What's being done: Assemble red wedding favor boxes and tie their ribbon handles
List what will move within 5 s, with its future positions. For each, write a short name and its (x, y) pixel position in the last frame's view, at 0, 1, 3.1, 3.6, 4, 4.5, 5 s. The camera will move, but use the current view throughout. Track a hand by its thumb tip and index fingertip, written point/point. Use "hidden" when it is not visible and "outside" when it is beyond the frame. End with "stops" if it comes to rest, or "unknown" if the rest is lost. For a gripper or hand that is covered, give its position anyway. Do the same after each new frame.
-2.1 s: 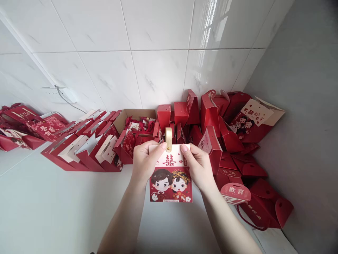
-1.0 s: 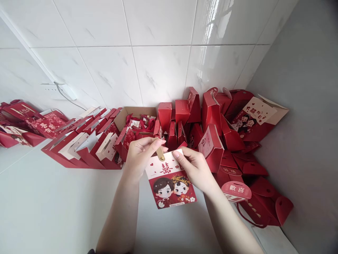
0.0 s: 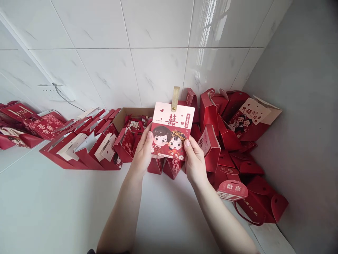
cartoon couple favor box with gold handle: (171, 132) (172, 136) hidden hidden outside stops
plain red favor box with window: (57, 155) (57, 155) (57, 155) (57, 155) (57, 155) (49, 156) (24, 179)
left hand: (152, 130)/(154, 126) (158, 135)/(164, 131) unknown
right hand: (186, 141)/(178, 133) (193, 140)/(186, 143) (154, 197)/(144, 199) (145, 242)/(137, 250) (146, 236)/(138, 243) (145, 235)/(138, 241) (150, 224)/(142, 226)

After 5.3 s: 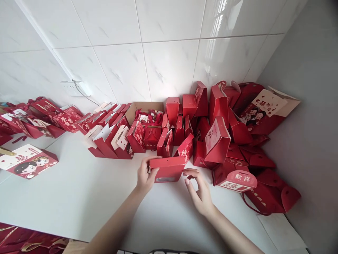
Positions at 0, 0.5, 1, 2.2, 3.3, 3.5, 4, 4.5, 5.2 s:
plain red favor box with window: (167, 169) (170, 167) (171, 165) hidden (176, 167) stops
red box with rounded flaps and cord handle: (273, 192) (273, 192) (273, 192) (273, 192) (273, 192) (273, 192) (270, 187) (264, 183) (308, 229)
white paper sheet: (281, 231) (281, 231) (281, 231) (281, 231) (273, 215) hidden hidden hidden hidden
left hand: (157, 166)/(155, 158) (164, 173)/(161, 163) (165, 168)/(163, 163) unknown
right hand: (187, 180)/(185, 174) (187, 176)/(185, 170) (184, 172)/(183, 170) (264, 224)/(265, 228) (273, 219)/(271, 214) (271, 211)/(270, 206) (269, 213)/(284, 200) (259, 193)/(280, 177) (287, 231)/outside

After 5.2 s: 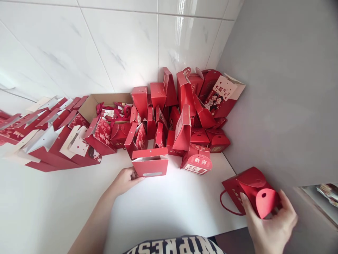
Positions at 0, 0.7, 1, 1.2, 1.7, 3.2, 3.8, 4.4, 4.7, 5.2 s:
plain red favor box with window: (150, 164) (152, 165) (151, 167) (150, 166) (147, 173) (155, 155) (136, 130) (137, 123) (119, 137) (144, 151)
red box with rounded flaps and cord handle: (251, 193) (228, 162) stops
left hand: (143, 178)/(137, 181) (141, 178)/(139, 174) (130, 165)/(125, 153) (145, 161)/(147, 151) (135, 172)/(141, 165) (148, 163)/(150, 145) (123, 132)/(128, 124) (144, 157)/(116, 116) (103, 134)/(116, 122) (133, 147)/(129, 163)
right hand: (240, 195)/(285, 192) (222, 167)/(251, 158) (186, 171)/(181, 162) (161, 169)/(154, 160) (164, 171)/(164, 180) (165, 136)/(166, 134) (152, 145)/(150, 131) (151, 151)/(167, 120) (136, 180)/(135, 145) (155, 156)/(164, 123)

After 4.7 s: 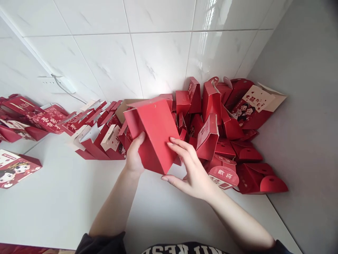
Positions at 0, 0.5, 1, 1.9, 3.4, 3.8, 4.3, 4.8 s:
plain red favor box with window: (153, 135) (172, 151) (173, 170) (170, 165) (170, 168) (170, 168) (170, 169) (170, 164)
white card with red wedding print: hidden hidden hidden hidden (132, 153) (126, 161) (132, 182) (132, 182)
left hand: (142, 131)/(151, 122) (164, 146)/(159, 159) (182, 169)/(174, 174) (140, 114)/(137, 112) (129, 164)/(136, 164) (129, 166)/(132, 166) (134, 123)/(134, 123) (143, 114)/(143, 113)
right hand: (165, 176)/(169, 144) (184, 157)/(193, 127) (189, 162)/(183, 165) (196, 155)/(191, 159) (188, 160)/(185, 163) (188, 166)/(183, 167) (190, 164)/(184, 166) (192, 156)/(190, 161)

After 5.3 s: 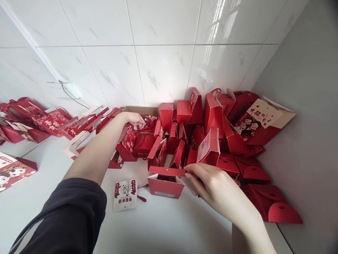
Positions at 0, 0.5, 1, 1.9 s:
plain red favor box with window: (166, 183) (166, 186) (165, 189) (154, 198)
red strap handle with flower end: hidden (142, 109) (126, 98) (167, 185)
left hand: (144, 124)/(146, 126) (142, 115)/(142, 115) (130, 104)/(131, 99) (157, 178)/(162, 171)
right hand: (190, 174)/(189, 180) (188, 175)/(187, 181) (189, 178)/(190, 187) (170, 198)/(167, 198)

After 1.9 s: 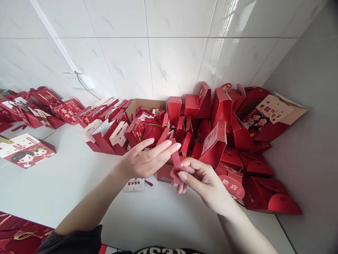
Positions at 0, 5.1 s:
red strap handle with flower end: (177, 164) (160, 199)
left hand: (166, 159)/(171, 154) (126, 210)/(121, 220)
right hand: (180, 173)/(176, 175) (170, 205)/(165, 206)

